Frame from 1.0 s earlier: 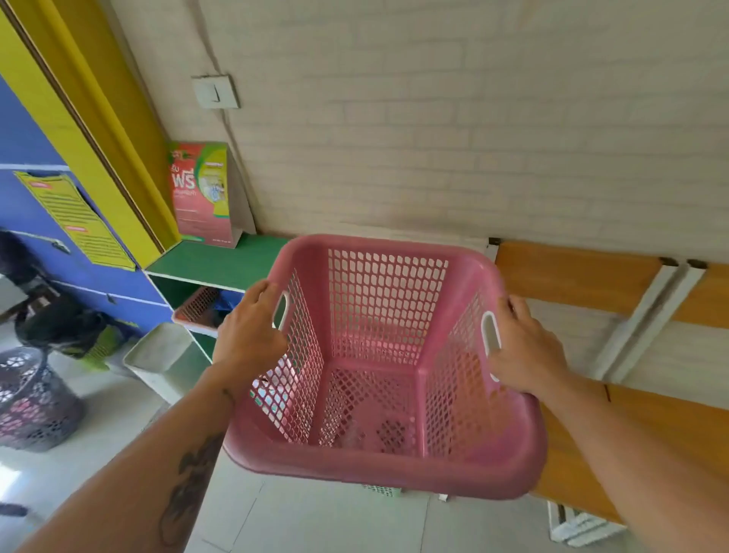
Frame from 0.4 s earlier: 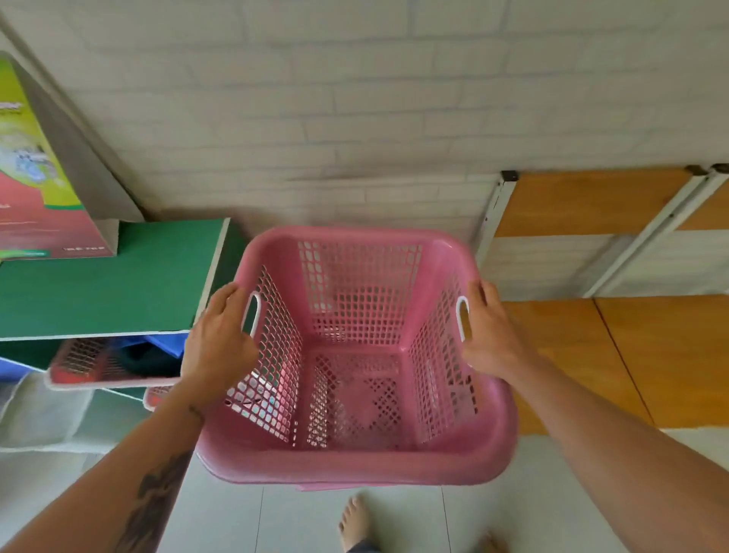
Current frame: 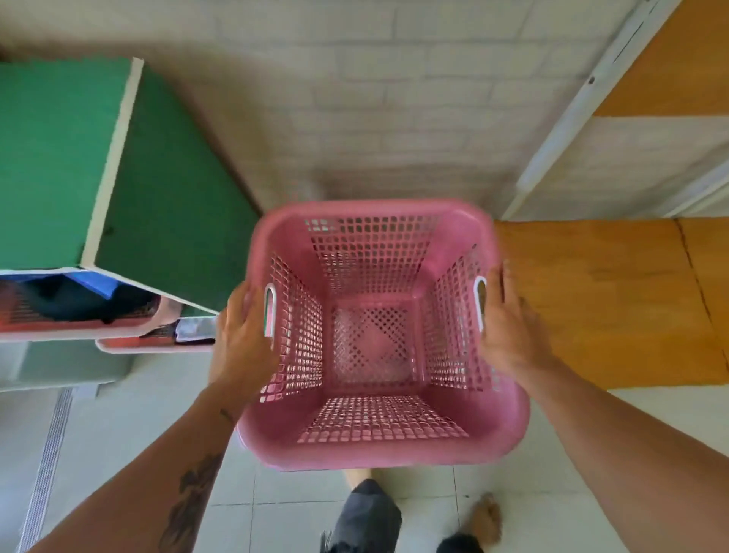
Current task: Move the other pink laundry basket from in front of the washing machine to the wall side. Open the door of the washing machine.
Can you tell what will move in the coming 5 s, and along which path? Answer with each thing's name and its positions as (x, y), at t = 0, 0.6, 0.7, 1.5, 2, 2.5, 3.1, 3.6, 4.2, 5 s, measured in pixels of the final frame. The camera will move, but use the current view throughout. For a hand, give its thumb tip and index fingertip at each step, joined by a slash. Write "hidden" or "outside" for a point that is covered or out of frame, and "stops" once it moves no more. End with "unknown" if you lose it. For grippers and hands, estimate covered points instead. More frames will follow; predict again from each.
left hand: (257, 350)/(256, 287) (289, 340)/(300, 315) (318, 329)/(328, 301) unknown
right hand: (486, 341)/(497, 270) (479, 327)/(484, 283) (501, 330)/(511, 289) unknown

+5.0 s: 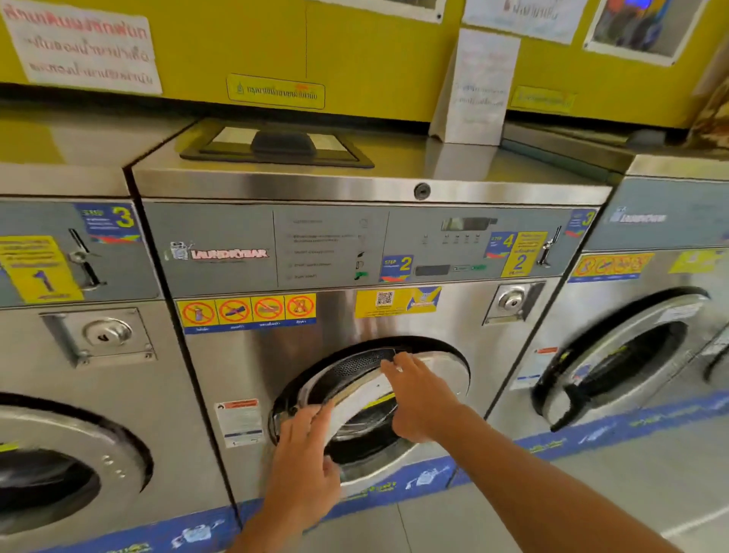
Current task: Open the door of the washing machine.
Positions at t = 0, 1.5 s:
round washing machine door: (382, 416) (551, 474)
left hand: (327, 459)/(331, 398) (624, 464)/(624, 408)
right hand: (396, 414)/(384, 357) (674, 539)/(663, 452)

